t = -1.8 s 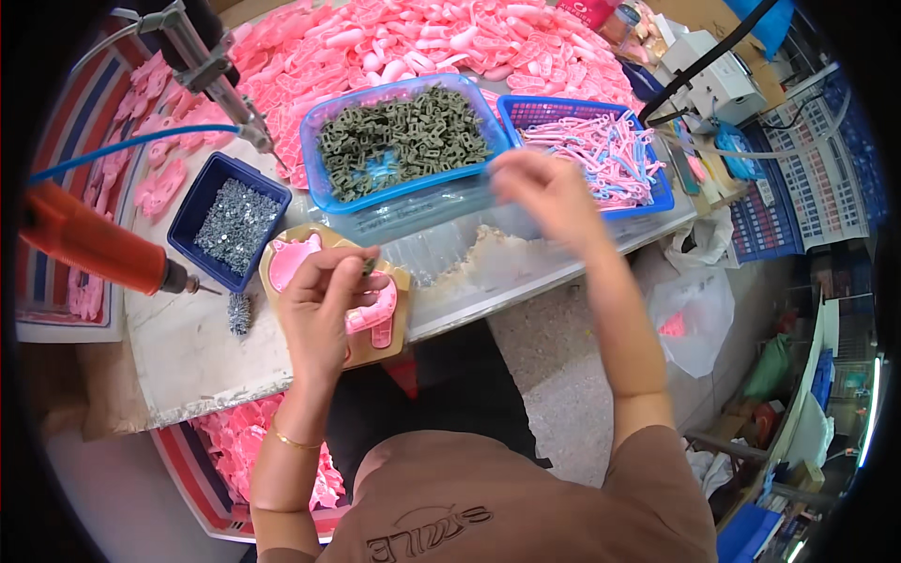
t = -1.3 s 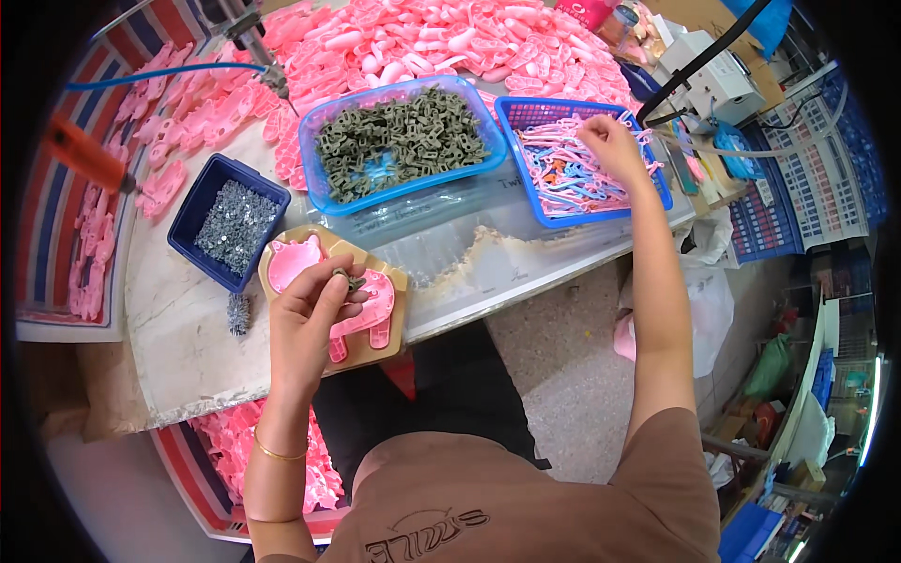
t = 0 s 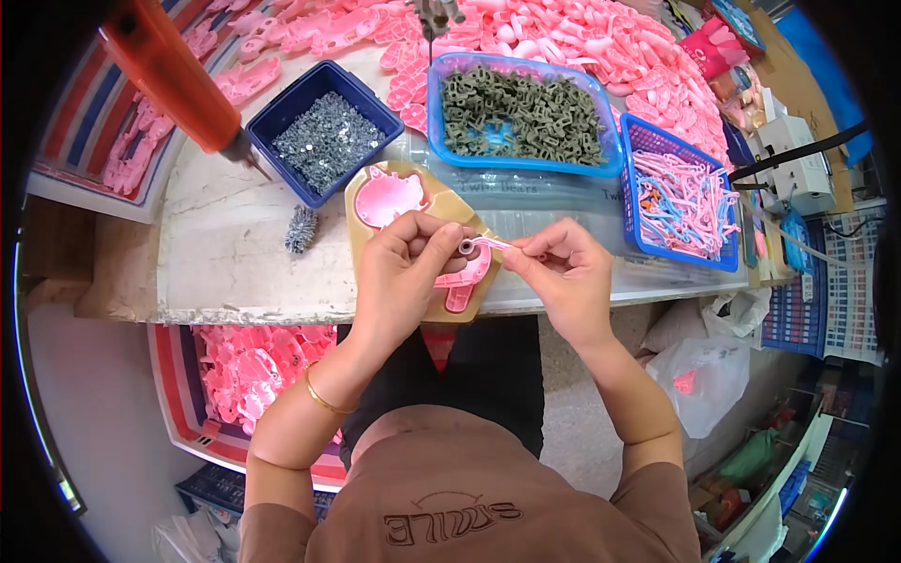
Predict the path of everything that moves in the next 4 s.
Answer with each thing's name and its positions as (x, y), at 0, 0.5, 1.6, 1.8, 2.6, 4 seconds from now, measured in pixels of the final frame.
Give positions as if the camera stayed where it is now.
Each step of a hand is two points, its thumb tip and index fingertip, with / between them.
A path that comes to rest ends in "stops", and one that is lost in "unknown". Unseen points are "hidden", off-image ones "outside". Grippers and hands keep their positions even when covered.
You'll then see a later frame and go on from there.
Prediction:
orange electric screwdriver: (166, 77) (166, 77) (166, 77) (166, 77) (166, 77) (389, 40)
small dark green plastic clip: (466, 248) (452, 265) (407, 255) hidden hidden (393, 255)
thin pink plastic lever: (496, 243) (465, 264) hidden hidden (428, 250) (427, 257)
left hand: (453, 228)/(459, 233) (442, 240)/(446, 247) (394, 262)/(390, 251) (397, 258)/(390, 252) (403, 254)/(386, 249) (383, 182)/(375, 174)
right hand: (503, 258)/(525, 255) (471, 276)/(460, 250) (420, 261)/(424, 248) (424, 259)/(425, 244) (460, 260)/(470, 252) (320, 82)/(334, 49)

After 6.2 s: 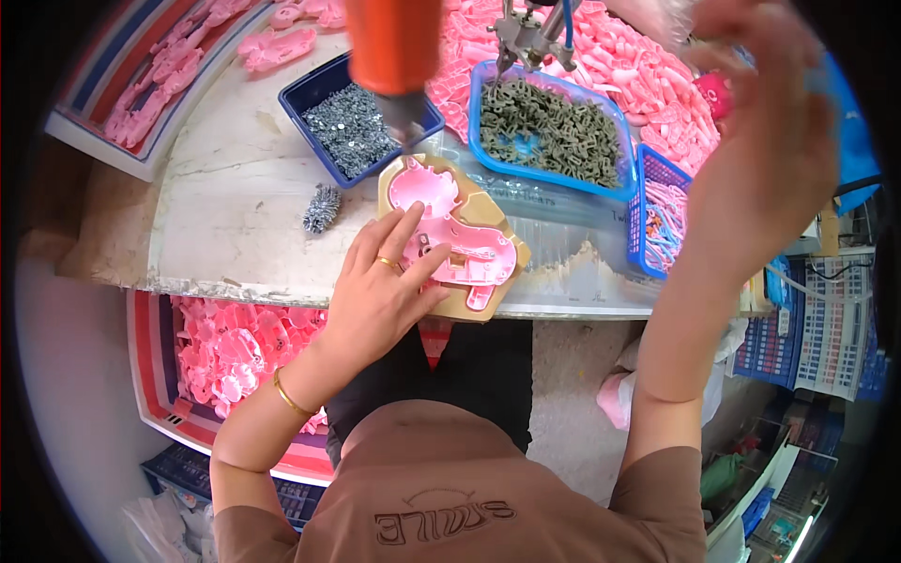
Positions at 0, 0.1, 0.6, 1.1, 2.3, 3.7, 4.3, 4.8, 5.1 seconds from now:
black pneumatic screwdriver with blue hose: (535, 28) (535, 28) (548, 53) (540, 90) outside stops
small pink toy leg: hidden hidden hidden hidden hidden hidden (478, 240) (432, 250) (442, 245)
left hand: (441, 289)/(441, 248) (444, 290)/(448, 246) (448, 285)/(452, 245) (444, 286)/(452, 247) (292, 357)/(291, 311) (471, 308)/(499, 272) (460, 296)/(474, 263) (425, 303)/(428, 273) (433, 299)/(438, 271)

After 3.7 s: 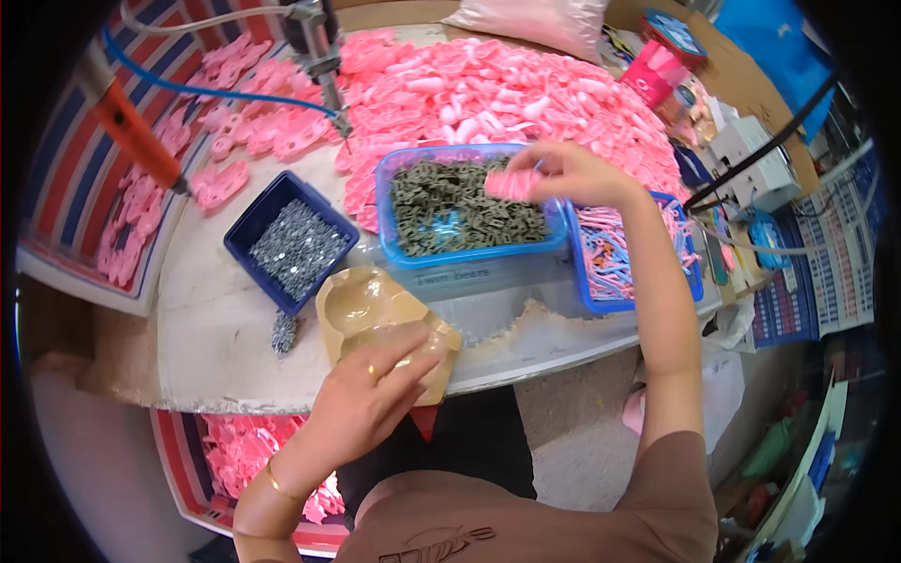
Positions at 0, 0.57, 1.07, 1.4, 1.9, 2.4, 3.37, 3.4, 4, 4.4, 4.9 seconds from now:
small pink toy leg: hidden (407, 338) (376, 353) (382, 348) (351, 351) (354, 359) (370, 359) (374, 362) (414, 371) (429, 353) (430, 386)
small pink toy leg: hidden hidden hidden hidden hidden hidden hidden hidden hidden (424, 256) (393, 369)
left hand: (417, 396)/(431, 362) (405, 388)/(404, 361) (382, 398)/(374, 374) (386, 394)/(380, 372) (355, 393)/(348, 374) (360, 400)/(353, 381) (371, 400)/(365, 381) (374, 401)/(368, 382) (414, 414)/(413, 393) (439, 404)/(436, 372) (293, 364)/(290, 351)
right hand: (528, 198)/(510, 173) (412, 138)/(409, 125) (428, 121)/(429, 118) (438, 136)/(426, 130) (463, 125)/(456, 124) (490, 121)/(485, 117) (459, 102)/(458, 89) (459, 102)/(459, 89) (466, 87)/(479, 87) (441, 266)/(428, 242) (415, 399)/(392, 374)

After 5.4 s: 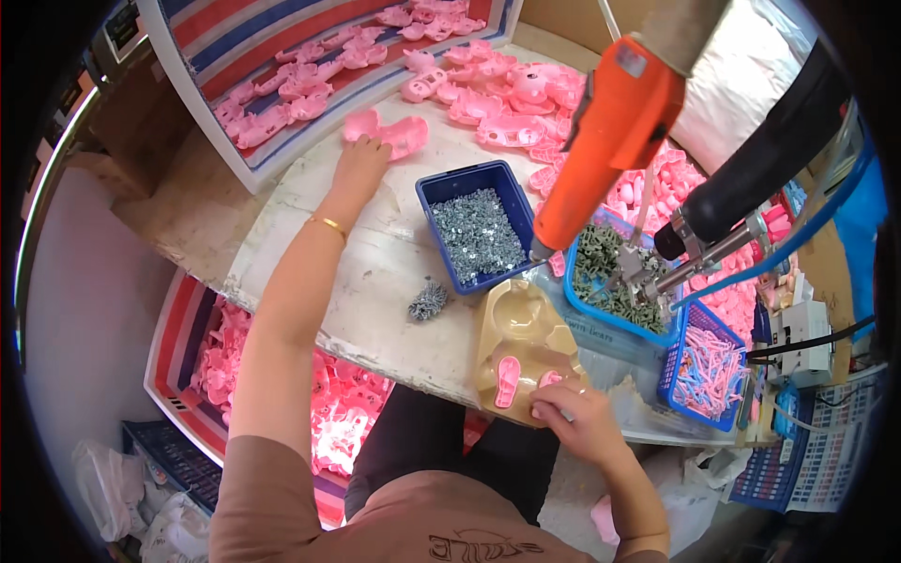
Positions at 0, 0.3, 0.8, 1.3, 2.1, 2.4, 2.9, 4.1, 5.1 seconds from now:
pink animal-shaped toy shell: (386, 135) (349, 189) (536, 353) (538, 356) (527, 352) stops
small pink toy leg: (550, 381) (549, 395) (545, 407) stops
small dark green plastic clip: hidden hidden hidden hidden hidden hidden (616, 314) (552, 369) (547, 376)
left hand: (378, 167)/(383, 154) (355, 235)/(364, 216) (500, 406)/(541, 390) (520, 392)/(542, 336) (509, 387)/(533, 342) (513, 390)/(526, 348) (551, 383)/(569, 335) (556, 358)/(553, 356) (553, 354)/(548, 362)
right hand: (537, 409)/(536, 400) (560, 392)/(559, 382) (595, 384)/(597, 371) (559, 399)/(573, 366) (589, 358)/(590, 336) (629, 288)/(627, 281) (621, 318)/(610, 318) (664, 356)/(666, 345) (568, 393)/(569, 371)

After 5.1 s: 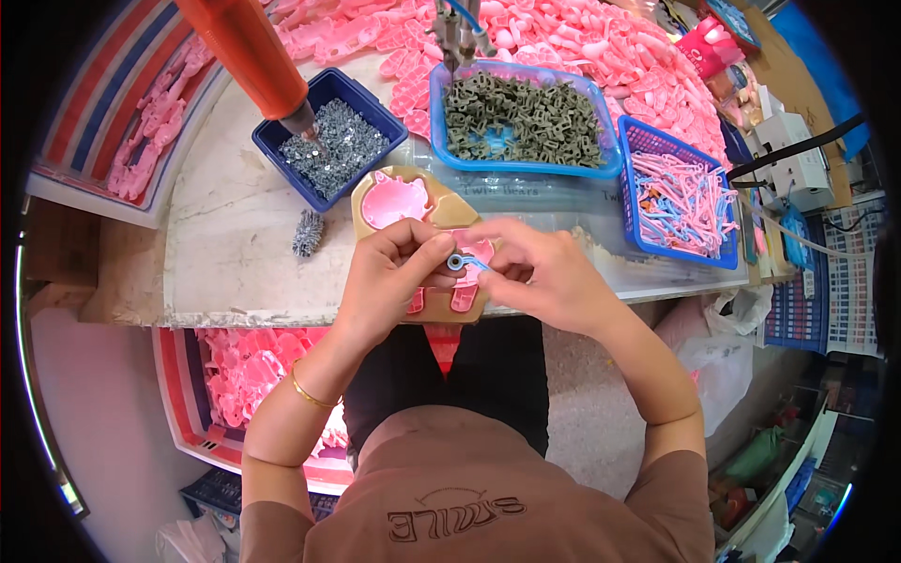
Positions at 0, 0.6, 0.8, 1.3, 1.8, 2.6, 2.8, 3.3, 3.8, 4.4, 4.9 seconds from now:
orange electric screwdriver: (246, 53) (246, 53) (246, 53) (246, 53) (246, 53) outside outside (387, 7) (389, 18) (425, 30) (432, 66)
small dark green plastic clip: (456, 262) (412, 257) (407, 256) hidden hidden (412, 258) stops
thin blue plastic lever: (476, 263) (450, 259) (442, 258) (425, 255) (435, 252) stops
left hand: (445, 233)/(449, 245) (376, 237)/(378, 223) (382, 249)/(386, 234) (412, 297)/(410, 270) (414, 297)/(412, 265) (354, 172)/(352, 168) (353, 171)/(354, 169) (357, 166)/(350, 164) (353, 175)/(348, 165) (409, 220)/(401, 211) (442, 260)/(422, 245)
right hand: (485, 273)/(475, 246) (428, 270)/(428, 253) (426, 270)/(427, 255) (443, 268)/(439, 251) (466, 259)/(473, 251) (200, 15)/outside (253, 35)/outside (337, 76)/(348, 42) (342, 90)/(351, 68) (347, 116)/(355, 67) (355, 170)/(357, 116)

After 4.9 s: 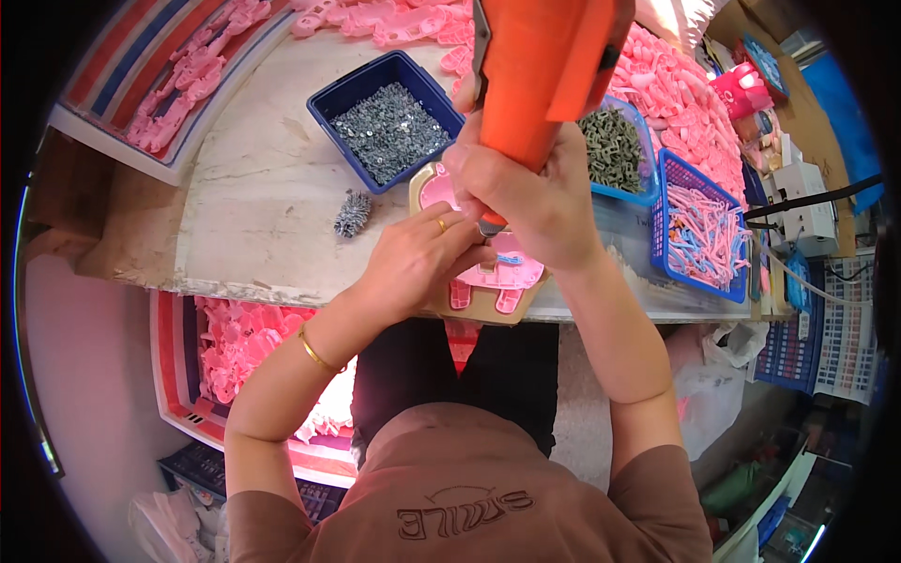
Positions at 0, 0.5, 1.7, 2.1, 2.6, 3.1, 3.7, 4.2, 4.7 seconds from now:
orange electric screwdriver: (538, 77) (599, 136) (498, 56) (498, 56) (498, 56) (498, 56) (498, 56) (498, 56) hidden
black pneumatic screwdriver with blue hose: hidden hidden hidden outside (595, 81) (581, 87) (614, 97) (617, 118) (547, 131)
left hand: (488, 260)/(472, 243) (496, 279)/(504, 251) (484, 293)/(486, 264) (472, 300)/(480, 267) (469, 303)/(480, 265) (468, 299)/(476, 268) (449, 251)/(460, 245) (447, 242)/(454, 235) (459, 230)/(469, 217)
right hand: (454, 160)/(457, 106) (529, 182)/(532, 143) (550, 104)/(531, 50) outside outside (490, 25)/outside outside (618, 1)/outside (546, 95)/outside

